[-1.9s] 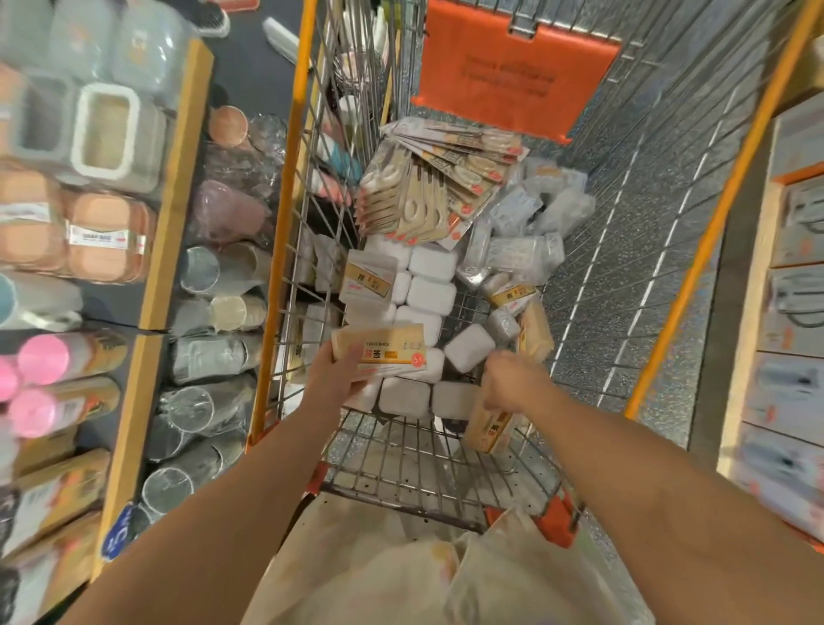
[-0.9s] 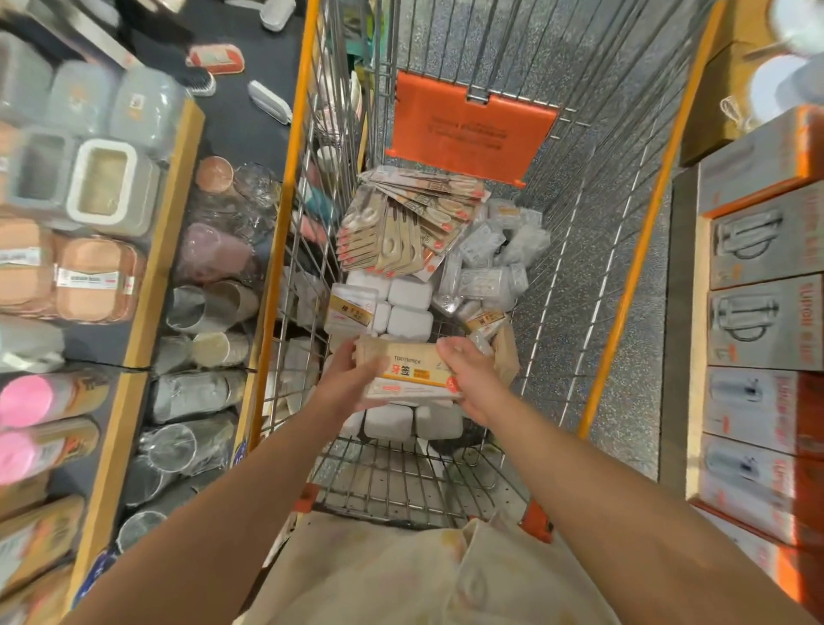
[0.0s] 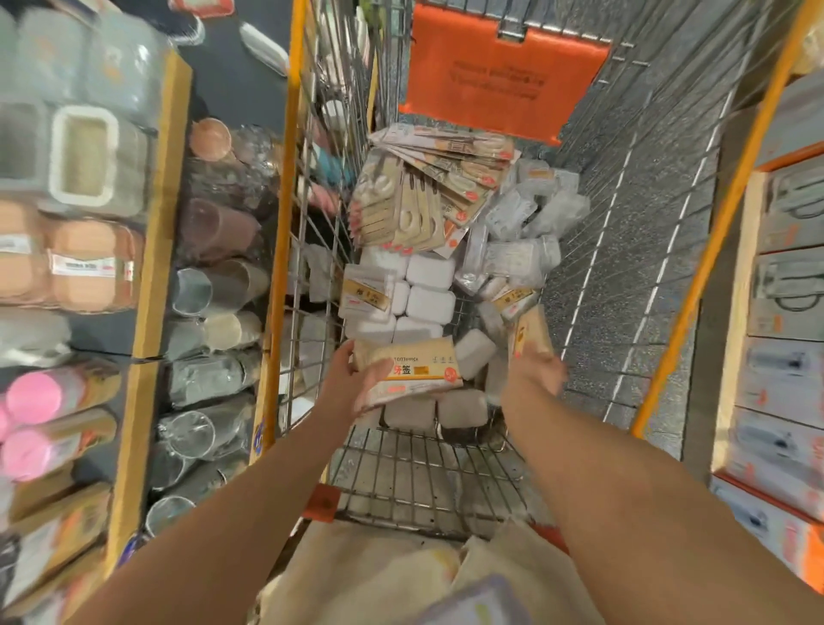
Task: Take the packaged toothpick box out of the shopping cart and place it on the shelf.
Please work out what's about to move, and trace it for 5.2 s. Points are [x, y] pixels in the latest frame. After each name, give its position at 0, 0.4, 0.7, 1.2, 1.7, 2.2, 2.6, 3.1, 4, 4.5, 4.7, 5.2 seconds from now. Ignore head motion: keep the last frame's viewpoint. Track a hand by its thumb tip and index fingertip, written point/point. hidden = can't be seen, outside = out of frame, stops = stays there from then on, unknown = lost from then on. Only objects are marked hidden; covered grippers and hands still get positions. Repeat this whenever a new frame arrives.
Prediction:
flat toothpick pack: [407, 365] [408, 343] [384, 404] outside outside outside outside outside outside outside outside outside
flat toothpick pack: [530, 336] [518, 320] [529, 360] outside outside outside outside outside stops
left hand: [395, 368]/[380, 349] [392, 348]/[363, 324] [360, 427]/[335, 402] outside unknown
right hand: [538, 343]/[543, 363] [541, 340]/[535, 348] [588, 351]/[556, 337] outside outside unknown

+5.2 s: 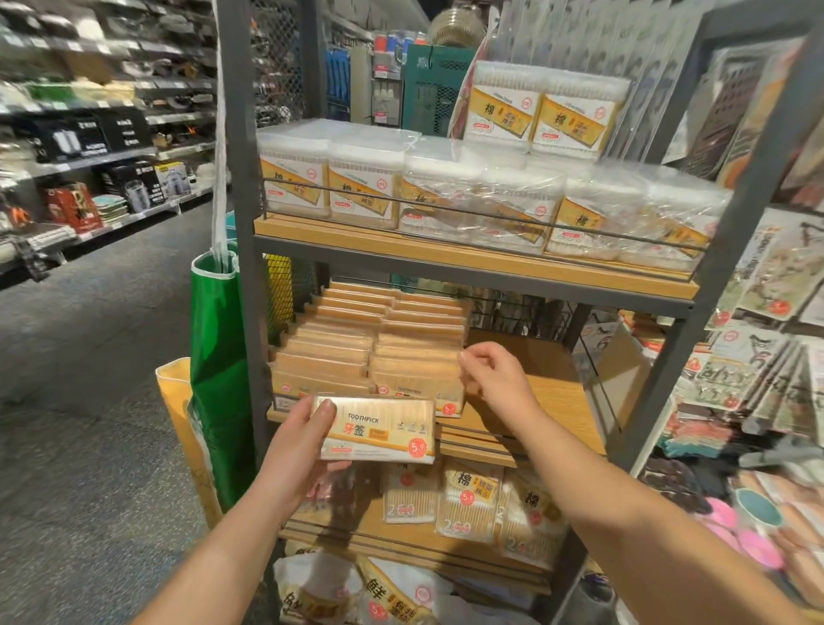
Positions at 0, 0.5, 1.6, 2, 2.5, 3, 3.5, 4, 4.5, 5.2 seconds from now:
flat toothpick pack: [376, 429] [461, 360] [424, 408] stops
left hand: [332, 403]/[344, 411] [353, 372]/[352, 360] [507, 456]/[514, 456] outside outside outside outside outside outside outside
right hand: [460, 354]/[458, 354] [485, 368]/[487, 351] [581, 456]/[588, 444] outside outside outside outside outside outside unknown

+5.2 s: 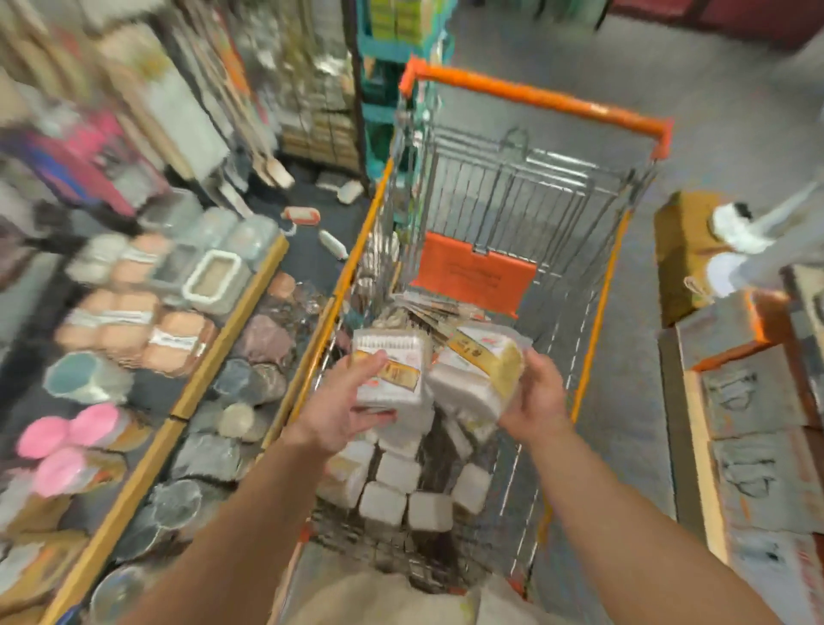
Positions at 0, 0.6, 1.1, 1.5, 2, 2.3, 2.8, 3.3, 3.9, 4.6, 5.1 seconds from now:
cotton swab box with yellow label: [389, 369] outside hidden hidden hidden hidden hidden hidden hidden hidden hidden
cotton swab box with yellow label: [476, 371] [354, 573] hidden hidden hidden hidden hidden hidden hidden hidden hidden
left hand: [389, 356]/[385, 359] outside unknown
right hand: [512, 349]/[470, 336] [353, 531]/[306, 551] unknown

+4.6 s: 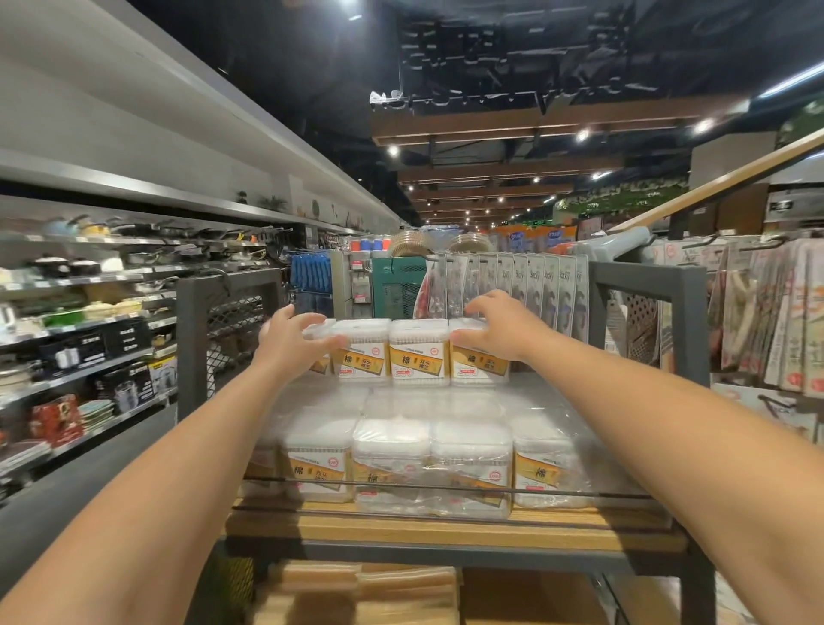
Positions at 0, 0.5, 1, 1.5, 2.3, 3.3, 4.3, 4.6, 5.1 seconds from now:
left hand: [348, 334]/[324, 317] [433, 324]/[422, 294] outside unknown
right hand: [447, 335]/[464, 308] [505, 324]/[514, 292] outside unknown

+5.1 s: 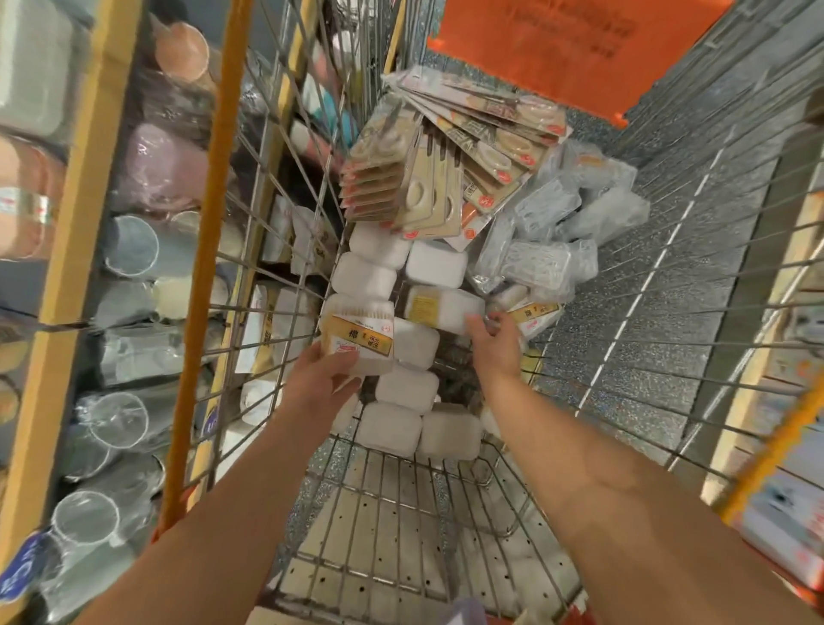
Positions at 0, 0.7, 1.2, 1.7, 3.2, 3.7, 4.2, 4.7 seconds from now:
cotton swab box with yellow label: [358, 335] [383, 331] [449, 594] hidden hidden hidden hidden hidden
cotton swab box with yellow label: [444, 311] [505, 344] outside hidden hidden hidden hidden hidden
left hand: [355, 357]/[348, 340] [381, 348]/[365, 321] outside/[393, 518] unknown
right hand: [470, 313]/[487, 313] [505, 305]/[501, 324] unknown

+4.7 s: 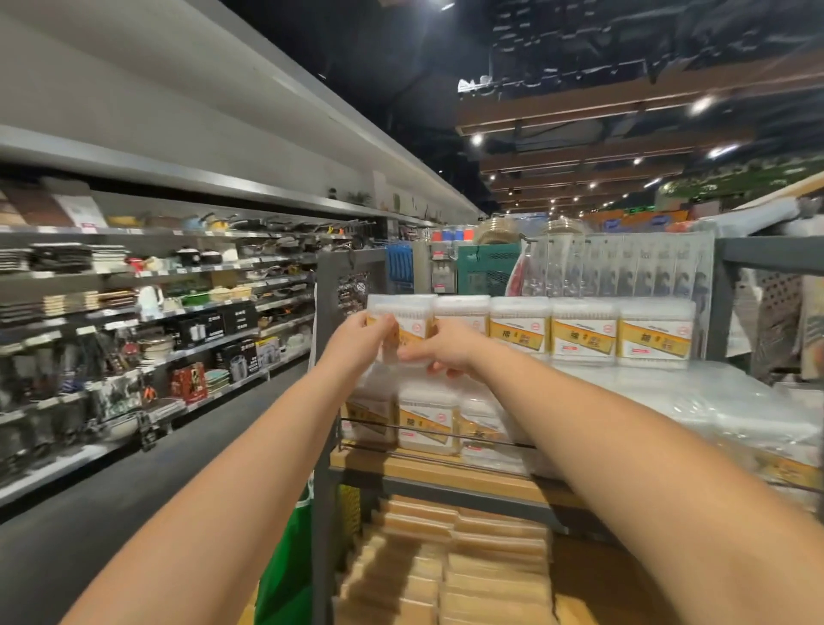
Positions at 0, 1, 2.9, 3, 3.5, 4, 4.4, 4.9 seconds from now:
cotton swab box with yellow label: [400, 327] [392, 343] hidden hidden hidden hidden hidden hidden
left hand: [393, 314]/[392, 325] [668, 434]/[663, 411] unknown
right hand: [397, 353]/[414, 351] [717, 488]/[720, 478] unknown

